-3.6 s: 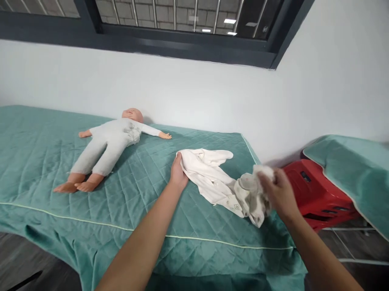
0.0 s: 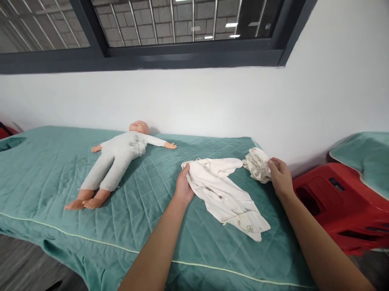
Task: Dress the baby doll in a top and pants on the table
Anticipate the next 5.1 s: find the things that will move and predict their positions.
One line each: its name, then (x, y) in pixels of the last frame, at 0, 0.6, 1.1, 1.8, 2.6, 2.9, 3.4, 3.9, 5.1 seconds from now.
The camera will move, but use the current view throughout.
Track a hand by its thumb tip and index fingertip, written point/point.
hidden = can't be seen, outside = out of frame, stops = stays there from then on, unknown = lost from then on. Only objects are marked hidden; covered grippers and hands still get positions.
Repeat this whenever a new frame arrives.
white long-sleeved baby top: (222, 193) (223, 193) (219, 210) (179, 180) (189, 202) (191, 206) (189, 199) (187, 199) (197, 176)
left hand: (191, 163)/(198, 162) (191, 162)/(197, 163) (207, 183)/(203, 187) (143, 154)/(152, 151) (149, 172)/(147, 165) (175, 191)/(179, 189) (178, 180)/(176, 165) (173, 181)/(172, 167) (184, 156)/(181, 150)
right hand: (268, 161)/(269, 157) (273, 163)/(275, 159) (212, 185)/(198, 169) (218, 150)/(213, 150) (248, 166)/(241, 168) (206, 190)/(204, 186) (195, 183)/(201, 171) (195, 180)/(203, 169) (205, 159)/(209, 153)

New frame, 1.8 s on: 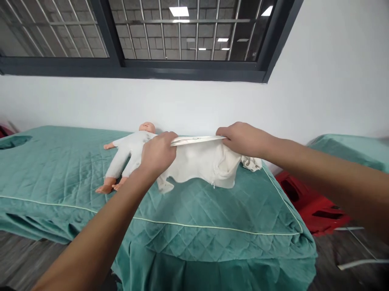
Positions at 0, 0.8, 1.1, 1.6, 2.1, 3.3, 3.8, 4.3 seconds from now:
white long-sleeved baby top: (198, 162) (200, 182) (199, 188) (196, 183) (194, 182) (200, 165) (202, 166) (204, 164)
left hand: (172, 143)/(176, 142) (169, 160)/(165, 156) (187, 178)/(189, 177) (188, 170)/(185, 158) (185, 170)/(183, 159) (190, 152)/(187, 148) (191, 151)/(188, 148) (196, 149)/(192, 143)
right hand: (226, 139)/(221, 141) (244, 154)/(239, 156) (212, 176)/(209, 174) (201, 172)/(206, 163) (201, 169)/(207, 162) (208, 154)/(211, 150) (208, 154)/(212, 149) (210, 152)/(215, 147)

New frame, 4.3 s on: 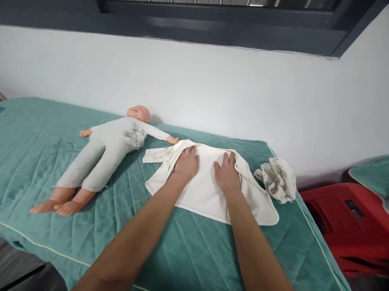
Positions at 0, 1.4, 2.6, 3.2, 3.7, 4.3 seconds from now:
white long-sleeved baby top: (207, 182) (205, 178) (206, 180) (206, 180) (200, 178) (208, 175)
left hand: (198, 154)/(194, 143) (195, 153)/(189, 144) (201, 177)/(195, 164) (196, 191)/(194, 184) (159, 178)/(162, 171) (162, 151)/(164, 146)
right hand: (218, 161)/(226, 153) (213, 158)/(221, 151) (205, 180)/(215, 169) (222, 209)/(224, 213) (211, 199)/(211, 199) (182, 159)/(184, 151)

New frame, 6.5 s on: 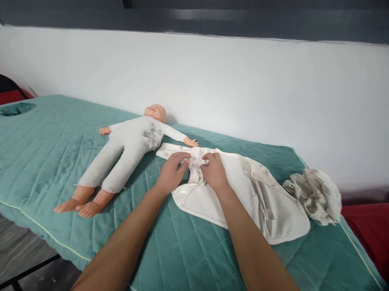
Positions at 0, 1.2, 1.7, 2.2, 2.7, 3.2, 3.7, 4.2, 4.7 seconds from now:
white long-sleeved baby top: (233, 190) (233, 189) (233, 190) (231, 189) (232, 191) (232, 189) (231, 187) (229, 188) (225, 187)
left hand: (188, 160)/(193, 158) (170, 147)/(170, 144) (168, 140)/(172, 139) (176, 187)/(186, 184) (184, 210)/(201, 205) (200, 213)/(203, 209) (202, 196)/(202, 199) (174, 188)/(176, 180) (186, 190)/(188, 186)
right hand: (205, 165)/(202, 159) (223, 171)/(222, 163) (220, 169)/(223, 157) (222, 165)/(225, 158) (218, 168)/(221, 159) (226, 167)/(228, 158) (219, 166)/(221, 159) (206, 172)/(201, 164) (206, 189)/(206, 174)

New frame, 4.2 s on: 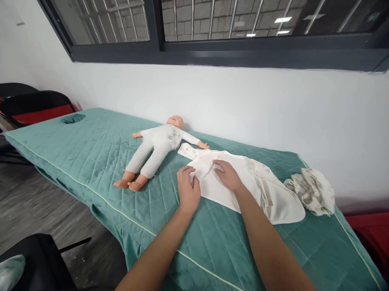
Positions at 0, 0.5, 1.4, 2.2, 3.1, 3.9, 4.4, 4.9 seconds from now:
white long-sleeved baby top: (236, 179) (233, 180) (237, 183) (231, 182) (229, 181) stops
cream baby pants: (312, 191) (312, 191) (312, 191) (312, 191) (312, 191) (325, 207) outside (315, 247)
left hand: (193, 176)/(195, 170) (201, 180)/(202, 179) (233, 192)/(235, 186) (243, 184)/(247, 172) (242, 184)/(248, 184) (241, 185)/(247, 185) (240, 183)/(243, 187) (241, 180)/(241, 188)
right hand: (216, 168)/(213, 162) (217, 181)/(217, 170) (276, 179)/(287, 193) (278, 185)/(278, 183) (288, 179)/(293, 182) (307, 190)/(316, 195) (353, 239)/(346, 235) (306, 217)/(300, 208)

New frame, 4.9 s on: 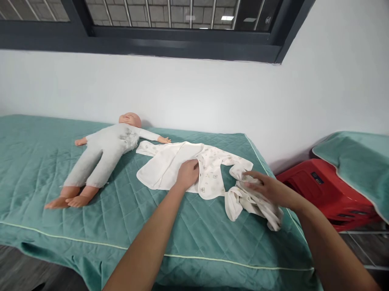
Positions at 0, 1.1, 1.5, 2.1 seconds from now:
cream baby pants: (254, 200) (246, 202) (244, 206) (242, 211)
left hand: (199, 164)/(200, 171) (205, 165)/(208, 164) (213, 165)/(211, 157) (210, 169)/(212, 161)
right hand: (245, 180)/(243, 175) (228, 180)/(227, 176) unknown

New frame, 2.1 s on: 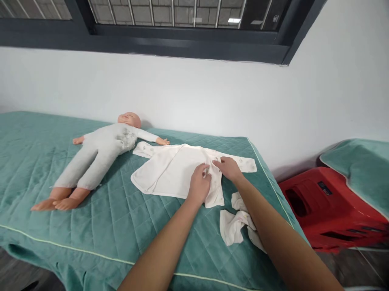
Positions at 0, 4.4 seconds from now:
baby doll with white cloth body: (109, 141) (189, 160)
white long-sleeved baby top: (184, 171) (163, 170)
left hand: (208, 175)/(210, 166) (185, 159)/(187, 150)

